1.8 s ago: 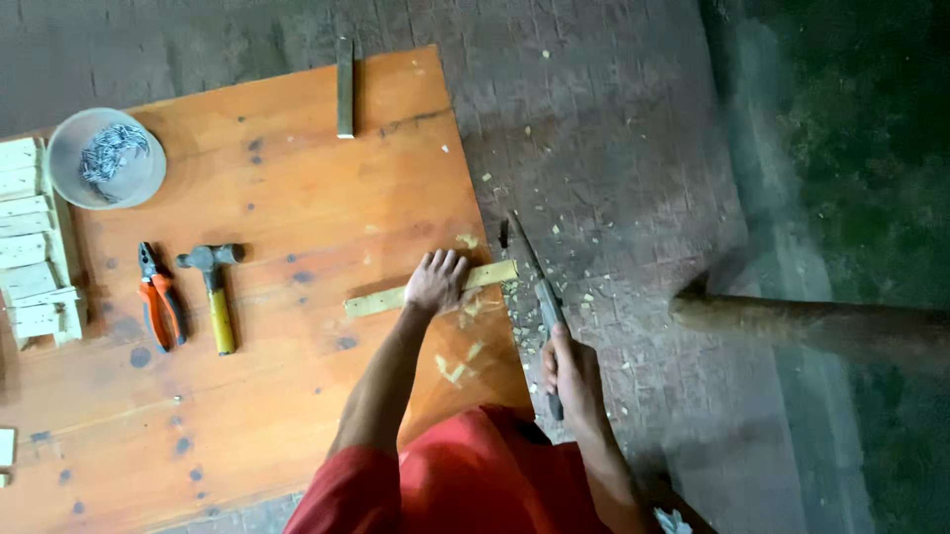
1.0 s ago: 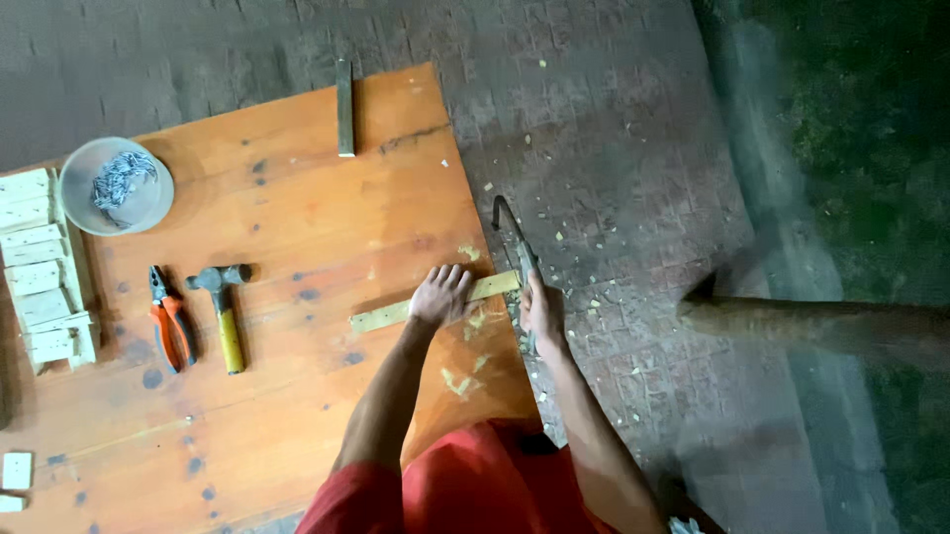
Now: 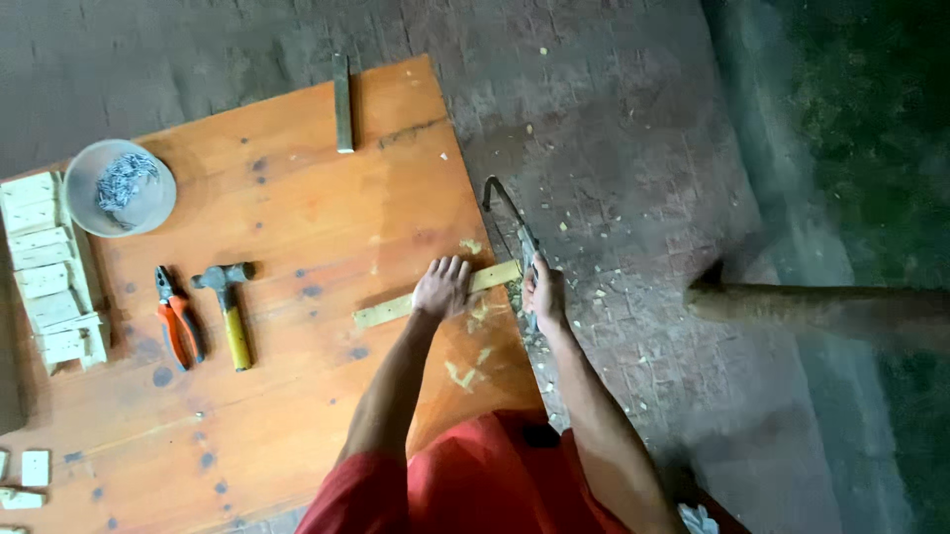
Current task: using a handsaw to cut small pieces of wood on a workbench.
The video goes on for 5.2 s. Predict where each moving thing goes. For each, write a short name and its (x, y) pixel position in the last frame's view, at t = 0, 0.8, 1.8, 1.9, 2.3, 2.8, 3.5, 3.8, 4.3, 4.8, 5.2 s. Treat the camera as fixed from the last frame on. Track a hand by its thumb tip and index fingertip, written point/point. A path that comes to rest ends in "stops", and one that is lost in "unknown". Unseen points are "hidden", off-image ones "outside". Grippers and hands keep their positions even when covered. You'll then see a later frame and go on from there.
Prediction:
hacksaw with grey handle: (524, 242) (538, 280) (550, 313) (552, 314) (546, 297) (522, 239) (542, 289) (520, 243) (539, 290) (537, 265) (544, 247)
right hand: (536, 252)/(529, 291) (555, 296)/(550, 345) (568, 354)/(563, 400) (573, 359)/(566, 405) (565, 323)/(560, 376) (537, 265)/(532, 303) (558, 310)/(552, 361) (531, 252)/(524, 294) (552, 313)/(542, 362) (554, 285)/(547, 327) (557, 267)/(554, 290)

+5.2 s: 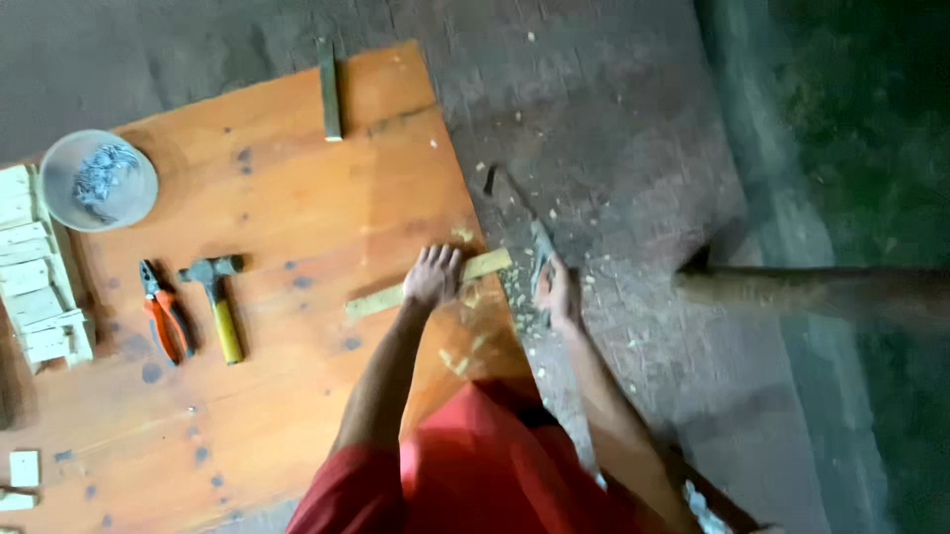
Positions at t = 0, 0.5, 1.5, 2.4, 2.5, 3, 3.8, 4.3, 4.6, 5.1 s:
hacksaw with grey handle: (536, 234) (576, 262) (582, 289) (549, 267) (547, 264) (534, 259) (511, 240) (501, 215) (524, 259) (524, 261)
left hand: (459, 282)/(457, 254) (465, 284)/(454, 253) (426, 290)/(426, 273) (456, 288)/(440, 259) (464, 283)/(447, 254) (467, 283)/(447, 254) (456, 284)/(446, 261) stops
right hand: (549, 255)/(546, 277) (589, 279)/(583, 316) (598, 304)/(591, 342) (557, 297)/(563, 335) (555, 299)/(562, 334) (542, 294)/(549, 330) (517, 278)/(524, 315) (503, 238)/(511, 270) (531, 293)/(543, 334) (527, 283)/(539, 326)

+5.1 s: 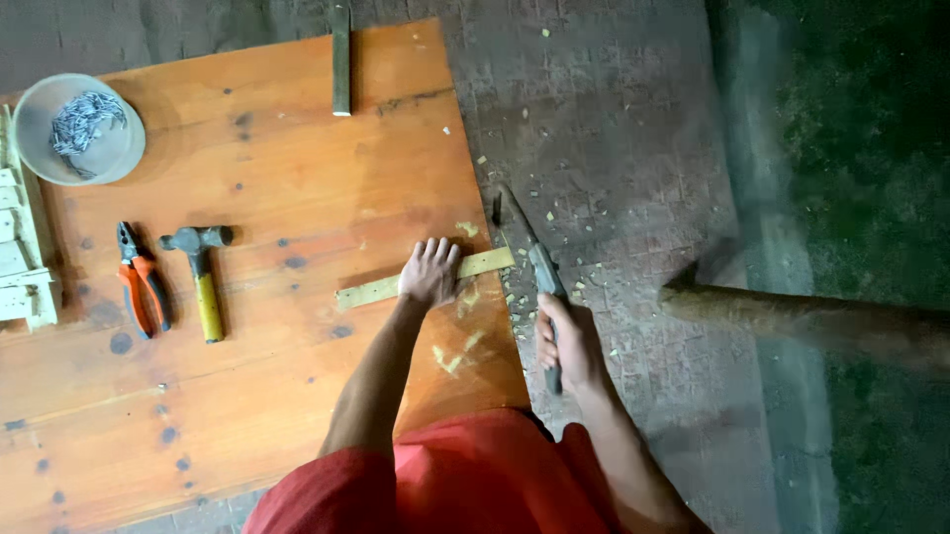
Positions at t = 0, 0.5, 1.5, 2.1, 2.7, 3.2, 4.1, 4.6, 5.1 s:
hacksaw with grey handle: (539, 268) (508, 214) (511, 208) (527, 210) (538, 255) (534, 262) (542, 263) (516, 231) (531, 265)
left hand: (457, 285)/(451, 259) (457, 286)/(449, 257) (465, 282)/(451, 260) (459, 281)/(451, 261) (458, 265)/(455, 244) (456, 268)/(453, 244) (460, 272)/(453, 249) (456, 269)/(455, 245) (464, 283)/(454, 252)
right hand: (540, 292)/(548, 337) (507, 220)/(515, 247) (506, 254)/(511, 273) (523, 248)/(523, 277) (540, 303)/(544, 338) (533, 320)/(544, 353) (538, 307)/(549, 342) (513, 262)/(518, 283) (526, 309)/(531, 330)

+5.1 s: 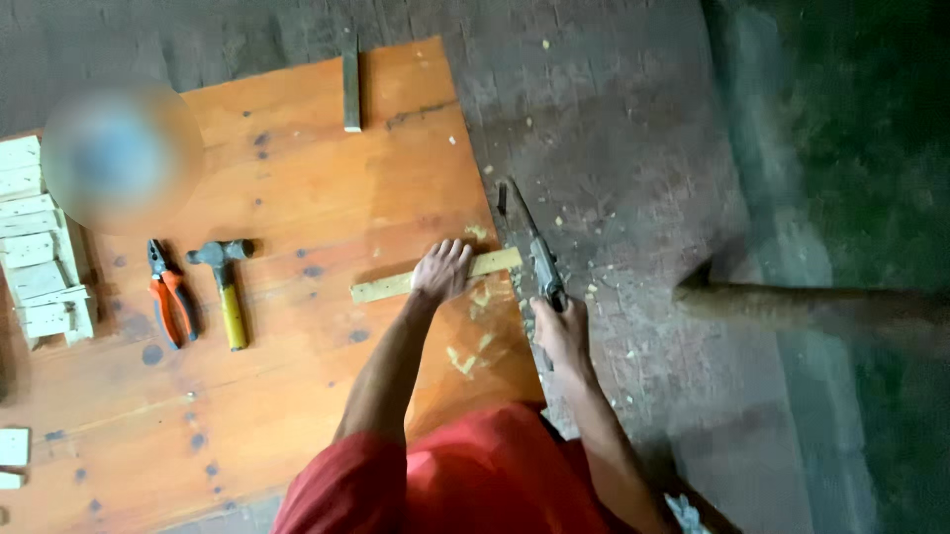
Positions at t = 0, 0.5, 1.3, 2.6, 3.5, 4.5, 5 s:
hacksaw with grey handle: (539, 260) (547, 265) (522, 212) (513, 216) (551, 265) (544, 259) (532, 236)
right hand: (536, 303)/(542, 323) (545, 307)/(555, 346) (520, 249)/(525, 269) (510, 241)/(510, 254) (547, 308)/(556, 341) (538, 306)/(542, 327) (526, 268)/(532, 295)

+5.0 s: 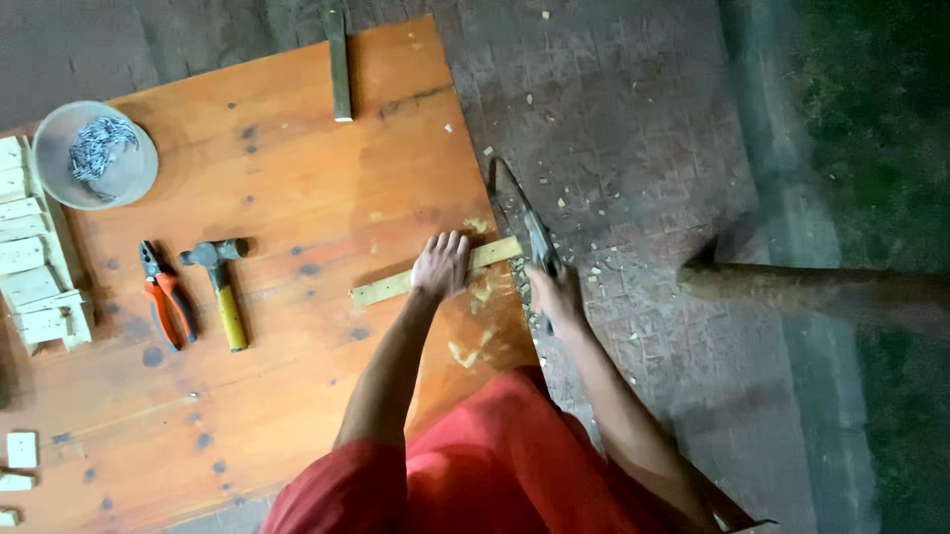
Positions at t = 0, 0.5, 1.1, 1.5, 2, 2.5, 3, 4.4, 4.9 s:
hacksaw with grey handle: (533, 233) (518, 204) (557, 284) (541, 266) (517, 220) (522, 225) (551, 277) (519, 204) (559, 271)
right hand: (527, 267)/(533, 295) (513, 238)/(519, 254) (545, 335)/(563, 372) (533, 319)/(549, 347) (509, 242)/(515, 254) (519, 265)/(523, 283) (541, 326)/(552, 350) (513, 234)/(517, 251) (551, 310)/(558, 341)

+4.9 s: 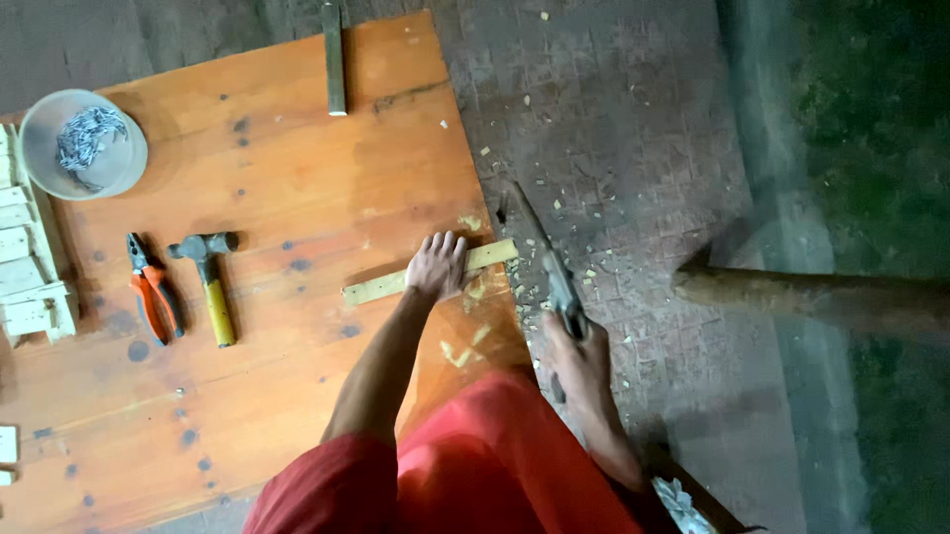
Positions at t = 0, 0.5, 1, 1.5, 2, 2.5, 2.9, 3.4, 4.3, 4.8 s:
hacksaw with grey handle: (554, 273) (521, 233) (520, 213) (541, 262) (517, 216) (528, 226) (554, 266) (527, 217) (528, 240) (535, 249)
right hand: (545, 313)/(552, 344) (517, 264)/(521, 284) (512, 243)/(514, 259) (527, 298)/(535, 329) (510, 225)/(516, 246) (520, 265)/(526, 288) (540, 302)/(559, 334) (514, 237)/(531, 255) (518, 280)/(530, 313) (520, 288)/(545, 323)

